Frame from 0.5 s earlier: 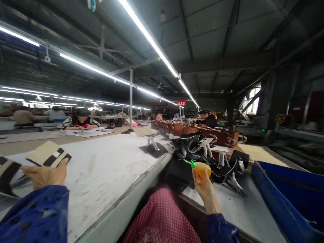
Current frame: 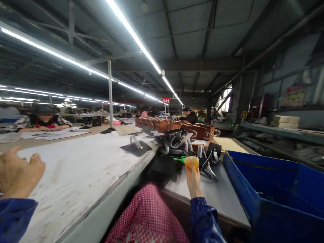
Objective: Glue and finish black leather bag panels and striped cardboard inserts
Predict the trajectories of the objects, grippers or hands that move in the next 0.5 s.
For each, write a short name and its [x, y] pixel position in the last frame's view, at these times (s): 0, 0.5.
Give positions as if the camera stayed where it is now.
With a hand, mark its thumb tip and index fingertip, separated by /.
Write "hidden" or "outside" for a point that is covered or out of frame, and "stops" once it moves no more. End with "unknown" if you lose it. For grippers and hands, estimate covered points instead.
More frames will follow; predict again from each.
amber glue bottle with green nozzle: [191, 163] [205, 164]
right hand: [193, 161]/[192, 159] [210, 161]/[208, 160]

